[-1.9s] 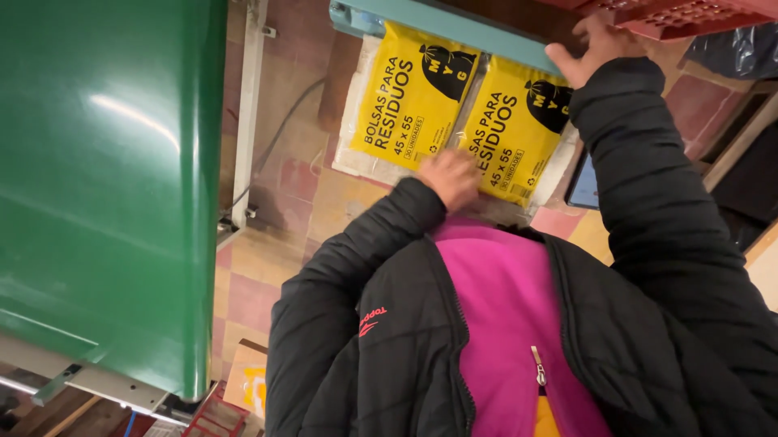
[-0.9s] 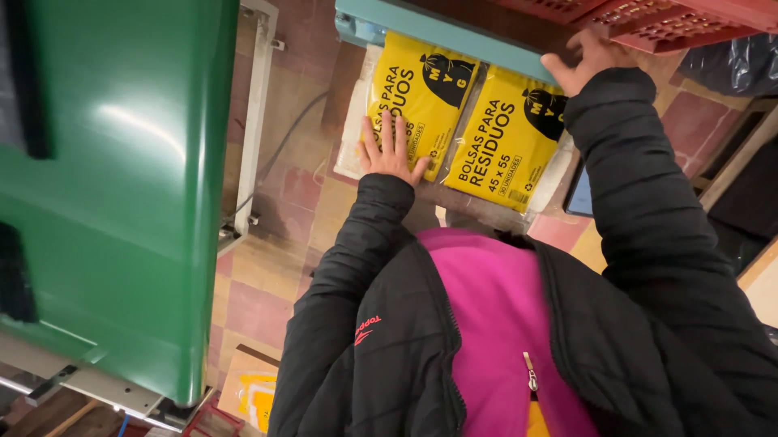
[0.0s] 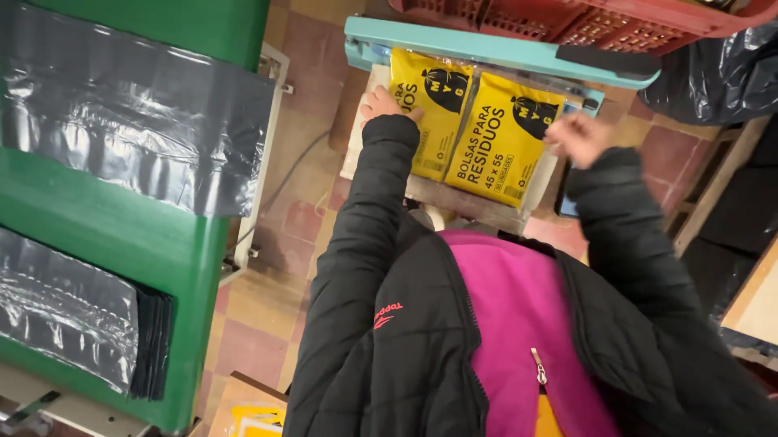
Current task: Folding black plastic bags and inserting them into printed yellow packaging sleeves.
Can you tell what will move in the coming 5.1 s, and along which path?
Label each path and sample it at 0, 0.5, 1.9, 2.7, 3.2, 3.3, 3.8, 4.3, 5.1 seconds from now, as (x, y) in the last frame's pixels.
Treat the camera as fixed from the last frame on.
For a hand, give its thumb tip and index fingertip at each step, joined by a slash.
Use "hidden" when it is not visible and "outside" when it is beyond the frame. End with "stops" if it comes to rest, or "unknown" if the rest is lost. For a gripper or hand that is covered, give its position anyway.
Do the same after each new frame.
yellow pack of trash bags: (430, 112) (399, 137) hidden hidden hidden hidden hidden hidden hidden
stack of black plastic bags: (131, 112) (131, 112) (131, 112) (130, 140) (129, 132) (133, 130) (129, 139) (111, 145) (188, 115)
left hand: (420, 111)/(383, 90) (388, 139)/(379, 119) (232, 224)/(218, 207) (175, 237)/(158, 226) (97, 202)/(101, 195) (106, 200)/(115, 199) (101, 195)/(124, 201) (65, 209)/(62, 212) (132, 144)/(159, 147)
right hand: (561, 122)/(563, 122) (523, 149)/(530, 130) outside/(370, 13) (210, 101)/(216, 106) (43, 73)/(27, 47) (42, 63)/(20, 36) (24, 84)/(12, 77) (128, 118)/(111, 116) (209, 134)/(211, 129)

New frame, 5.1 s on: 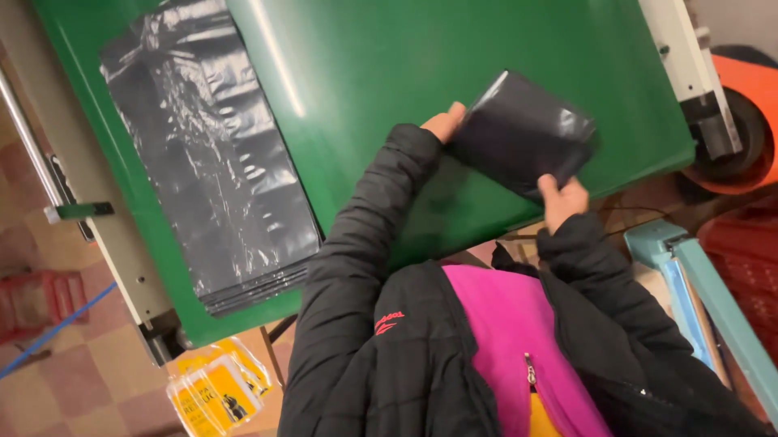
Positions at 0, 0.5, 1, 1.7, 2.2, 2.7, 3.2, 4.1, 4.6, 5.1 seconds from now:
stack of black plastic bags: (523, 134) (499, 135) stops
stack of black plastic bags: (209, 155) (209, 155) (230, 179) (258, 172) (277, 157) (282, 199) (280, 204) (329, 197) (328, 210) (304, 195)
left hand: (472, 115)/(479, 132) (347, 159)/(318, 142) (269, 239)/(221, 219) (191, 218)/(185, 211) (200, 195)/(203, 196) (213, 190)/(214, 191) (269, 212)/(245, 185) (273, 191)/(284, 200) (270, 196)/(254, 188) (226, 351)/(225, 346)
right hand: (543, 182)/(544, 176) (468, 176)/(481, 160) (312, 198)/(321, 214) (356, 154)/(366, 162) (277, 81)/(277, 53) (299, 221)/(273, 212) (235, 214)/(227, 176) (351, 226)/(354, 219) (322, 208)/(327, 188) (283, 203)/(299, 189)

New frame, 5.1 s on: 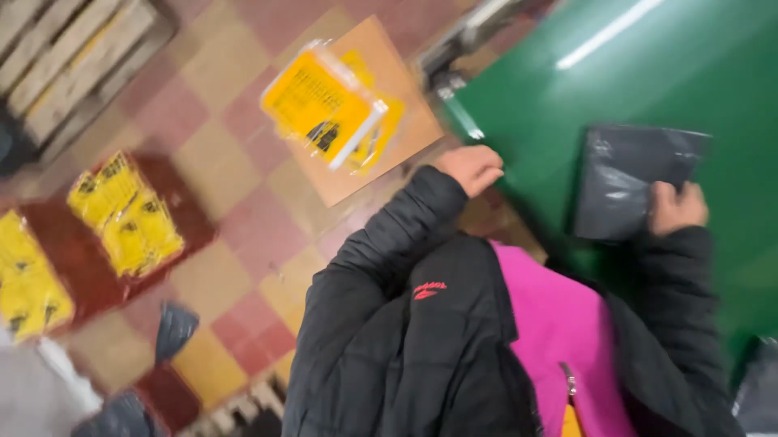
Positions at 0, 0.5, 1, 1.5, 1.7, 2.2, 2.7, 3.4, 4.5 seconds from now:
stack of black plastic bags: (635, 182) (615, 193) (603, 190) (622, 254) (636, 272) (649, 276) (632, 264) (587, 226) (672, 142)
yellow printed packaging sleeve: (322, 107) (324, 107) (324, 110) (630, 113) (674, 127) (676, 133) (675, 128) (656, 145) (693, 135)
left hand: (495, 169)/(494, 162) (359, 139)/(352, 135) (323, 102)/(324, 101) (642, 167)/(642, 162) (660, 190)/(654, 185) (664, 189)/(661, 183) (652, 191)/(652, 182) (602, 166)/(594, 151) (594, 104)/(594, 101)
right hand: (659, 181)/(671, 192) (645, 190)/(653, 193) (633, 191)/(642, 188) (654, 267)/(658, 250) (670, 291)/(671, 271) (679, 298)/(691, 280) (650, 281)/(661, 268) (653, 216)/(646, 214) outside/(764, 197)

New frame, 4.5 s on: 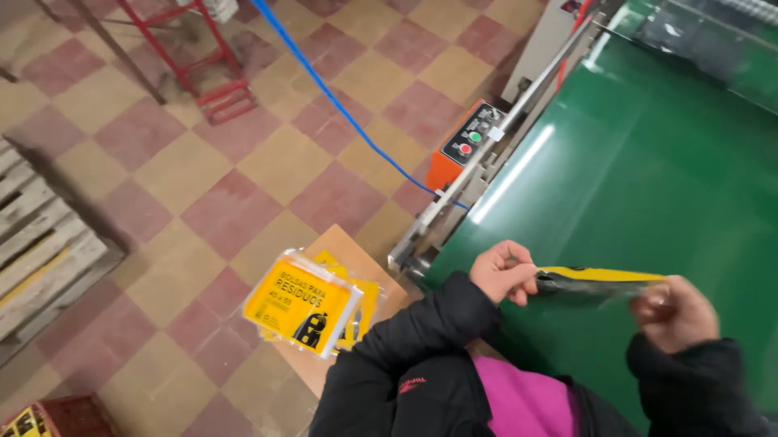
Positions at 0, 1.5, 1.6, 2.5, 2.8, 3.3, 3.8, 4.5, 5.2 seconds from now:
stack of black plastic bags: hidden hidden hidden outside (634, 433) (647, 412) outside hidden hidden
yellow printed packaging sleeve: (598, 276) (624, 283) (624, 283) (624, 283) (624, 283) (624, 283) (624, 283) (624, 283) hidden
yellow printed packaging sleeve: (301, 303) (452, 257) (569, 279) (674, 333) (683, 333) (690, 337) (647, 384) (596, 255) (517, 262)
left hand: (529, 274)/(527, 271) (470, 288)/(474, 280) (589, 322)/(591, 315) (665, 374)/(667, 370) (679, 400)/(686, 379) (632, 356)/(627, 340) (584, 400)/(583, 394) (536, 264)/(545, 259) (533, 291)/(533, 253)

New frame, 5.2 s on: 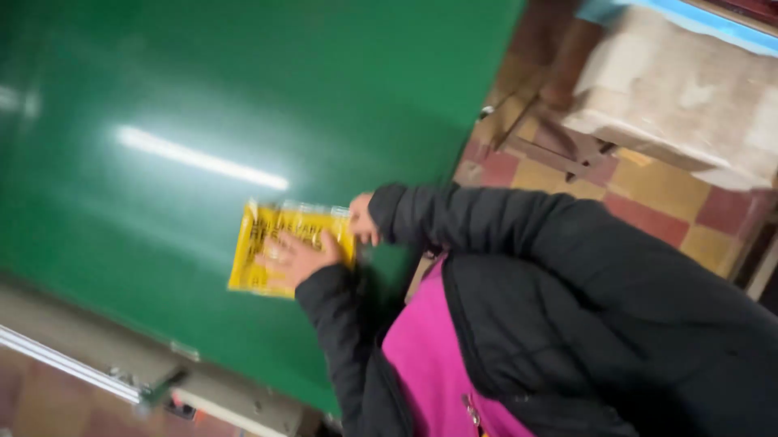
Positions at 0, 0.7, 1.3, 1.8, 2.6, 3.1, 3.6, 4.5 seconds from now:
teal heat sealer arm: hidden hidden outside outside outside outside outside (708, 83)
yellow printed packaging sleeve: hidden hidden hidden (717, 204) (726, 174) (737, 168) (754, 158) (754, 158)
yellow printed packaging sleeve: (294, 249) (516, 163) (724, 202) (679, 175) (673, 122) (673, 120) (712, 98) (712, 98)
left hand: (328, 229)/(281, 227) (416, 208)/(385, 177) (699, 186)/(697, 176) (661, 139)/(651, 135) (665, 62)/(648, 69) (666, 62)/(649, 66) outside (732, 211)/(765, 191)
right hand: (353, 226)/(359, 231) (448, 239)/(448, 231) outside (734, 186)/(729, 191) (777, 162)/outside outside outside (777, 102)/outside

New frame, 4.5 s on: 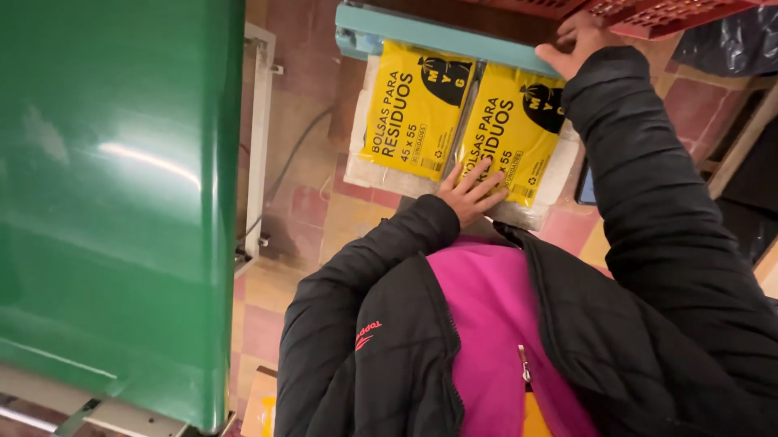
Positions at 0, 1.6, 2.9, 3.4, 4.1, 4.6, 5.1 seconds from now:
teal heat sealer arm: (474, 41) hidden hidden (446, 113) stops
yellow printed packaging sleeve: (513, 134) hidden hidden hidden (488, 119) (461, 164) (254, 271)
yellow printed packaging sleeve: (417, 109) (417, 109) (417, 109) (447, 111) (412, 132) (374, 188) (286, 301)
left hand: (489, 209)/(506, 188) (391, 139)/(376, 131) (387, 68)/(389, 71) (295, 62)/(305, 65) (366, 117)/(366, 104) (361, 201)/(365, 186) (298, 287)/(289, 267)

